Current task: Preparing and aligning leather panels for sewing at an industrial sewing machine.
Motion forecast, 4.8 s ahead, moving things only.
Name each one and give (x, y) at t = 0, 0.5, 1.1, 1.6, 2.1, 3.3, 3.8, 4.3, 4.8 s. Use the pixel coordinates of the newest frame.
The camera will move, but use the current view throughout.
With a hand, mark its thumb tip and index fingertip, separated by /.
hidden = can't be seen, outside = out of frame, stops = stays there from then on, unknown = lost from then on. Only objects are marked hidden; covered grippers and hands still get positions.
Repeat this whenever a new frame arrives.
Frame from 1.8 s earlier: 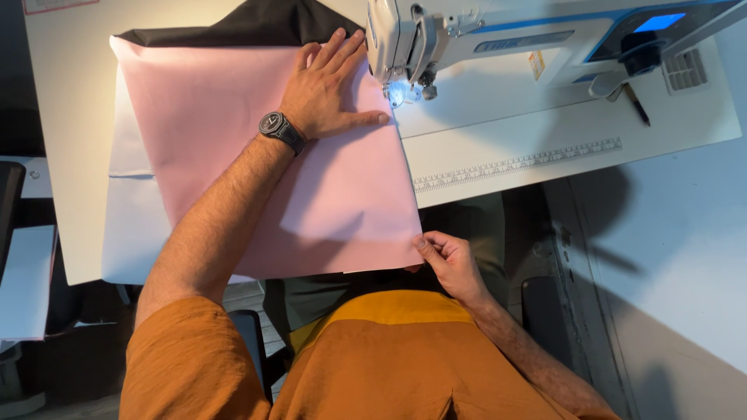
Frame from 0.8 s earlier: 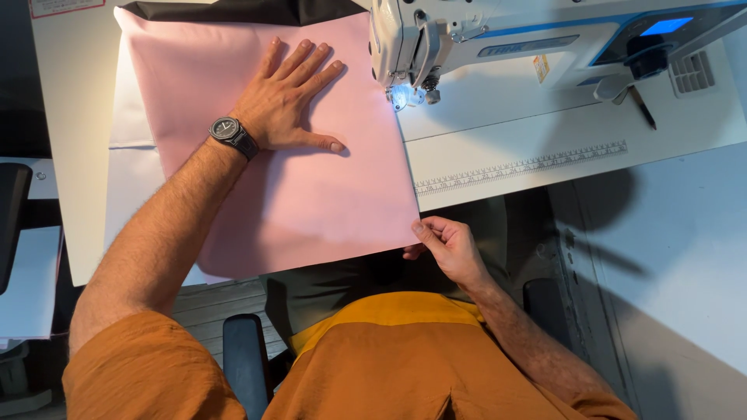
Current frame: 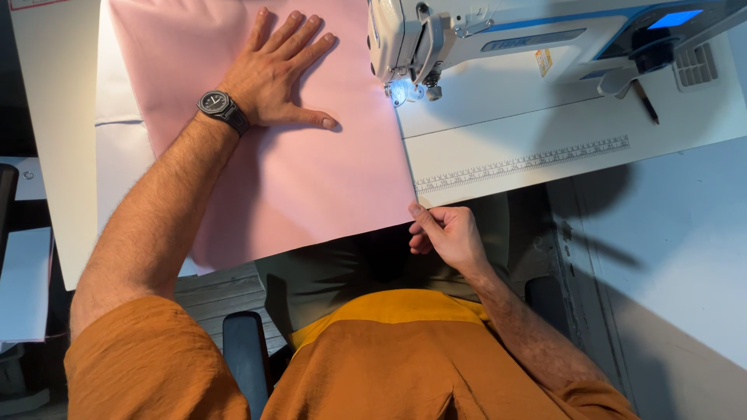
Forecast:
left hand: (329, 130)/(330, 37) (324, 121)/(323, 27) (322, 114)/(319, 21) (321, 218)/(325, 146) (289, 241)/(284, 195) (261, 253)/(230, 212) (261, 253)/(229, 207) (260, 247)/(225, 197) (257, 231)/(220, 177)
right hand: (415, 210)/(416, 235) (398, 209)/(397, 192) (394, 223)/(398, 184) (430, 196)/(412, 175) (416, 197)/(400, 190) (421, 232)/(412, 197) (415, 226)/(412, 189) (408, 222)/(412, 177) (405, 208)/(411, 165)

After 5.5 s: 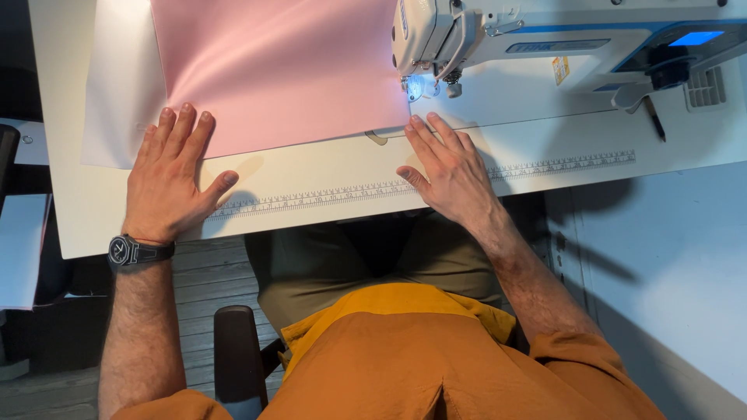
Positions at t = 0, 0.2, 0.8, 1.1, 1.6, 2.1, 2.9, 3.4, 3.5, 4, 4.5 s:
pink, white and black leather panel piece: (263, 64) (262, 59) (264, 57) (263, 54) (260, 50) (265, 52) (259, 64) (258, 62) (253, 66) (243, 78) (217, 93)
left hand: (236, 176)/(208, 117) (235, 173)/(209, 112) (238, 164)/(214, 102) (235, 156)/(212, 96) (233, 149)/(210, 89) (237, 148)/(211, 94) (255, 171)/(215, 114) (253, 183)/(208, 127) (251, 186)/(205, 129) (248, 211)/(199, 155) (256, 237)/(200, 182)
right hand: (398, 173)/(410, 129) (407, 168)/(420, 124) (568, 128)/(594, 105) (573, 129)/(609, 100) (574, 137)/(583, 121) (571, 137)/(601, 112) (573, 137)/(600, 117) (540, 148)/(562, 129) (463, 172)/(478, 142) (320, 178)/(338, 123) (317, 162)/(329, 117)

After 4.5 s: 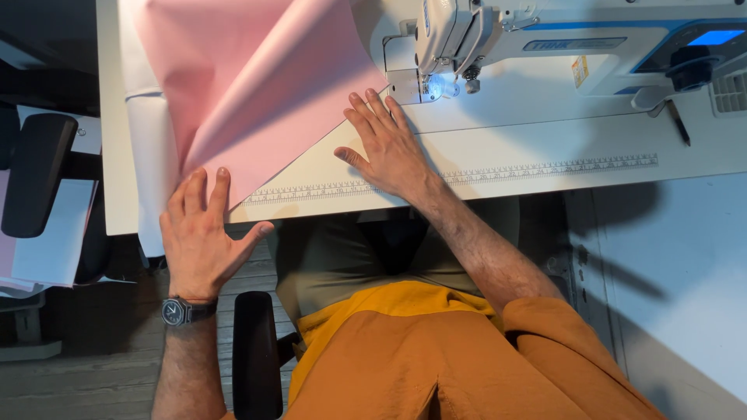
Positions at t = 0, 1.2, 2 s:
pink, white and black leather panel piece: (245, 87) (234, 79) (186, 70)
left hand: (274, 225)/(225, 171) (349, 89)/(361, 56) (371, 72)/(380, 66)
right hand: (335, 156)/(348, 114) (657, 165)/(671, 163) (550, 154)/(560, 142)

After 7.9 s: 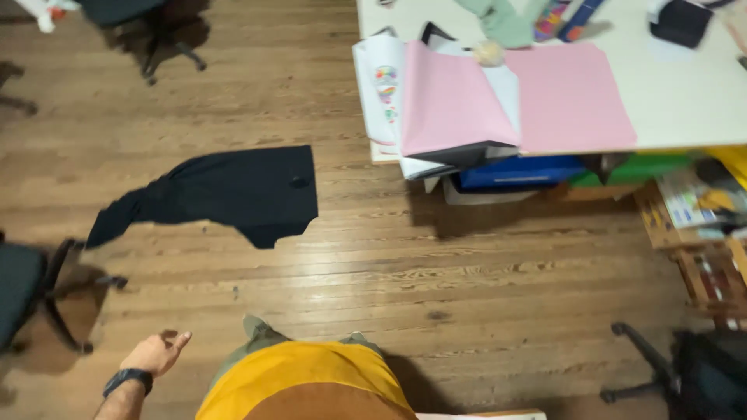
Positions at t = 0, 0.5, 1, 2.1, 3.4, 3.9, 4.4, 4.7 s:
black-handled scissors: hidden hidden (427, 83) hidden hidden hidden outside outside
black mesh-back office chair: (17, 286) (17, 286) (17, 286) outside outside stops
left hand: (187, 335)/(175, 337) (247, 284)/(244, 293) (324, 155)/(333, 170) outside unknown

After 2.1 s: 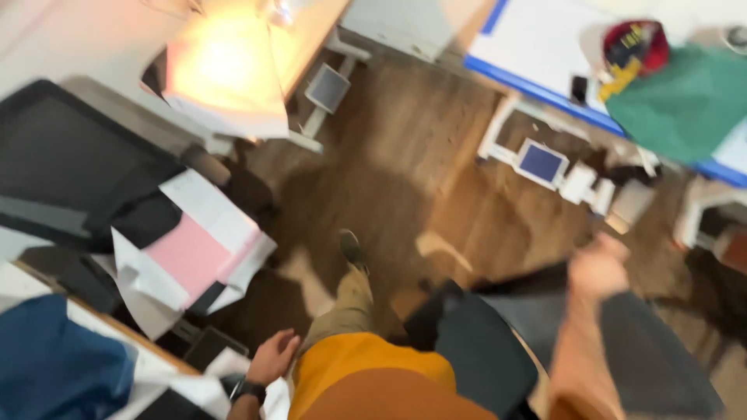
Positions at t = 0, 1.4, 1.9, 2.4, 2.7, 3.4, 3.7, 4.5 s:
black-handled scissors: hidden hidden hidden (345, 61) (339, 44) (323, 26) (303, 0) (288, 3)
black mesh-back office chair: (502, 356) outside stops

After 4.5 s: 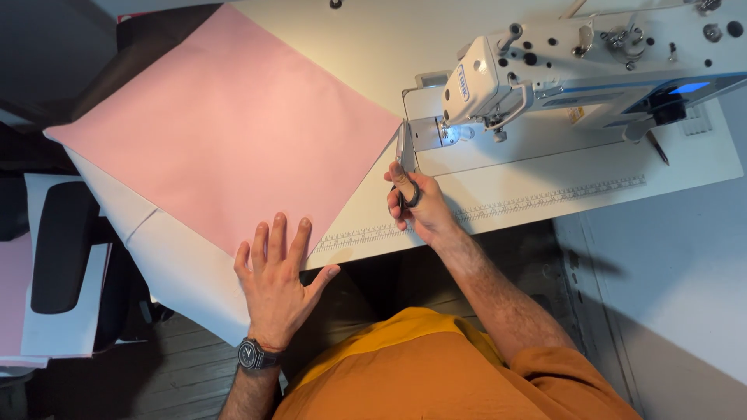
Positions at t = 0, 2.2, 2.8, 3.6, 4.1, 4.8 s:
pink, white and black leather panel piece: (228, 146) (158, 364) (424, 285) (428, 284) (214, 217) (270, 194)
black-handled scissors: (405, 169) (537, 174) stops
left hand: (338, 265)/(304, 218) outside (362, 389)/(338, 349) (256, 356)/(259, 349) unknown
right hand: (396, 165)/(386, 181) (368, 279)/(362, 252) (495, 324)/(496, 308) (584, 333)/(580, 322) (401, 305)/(400, 299) (399, 274)/(402, 274)

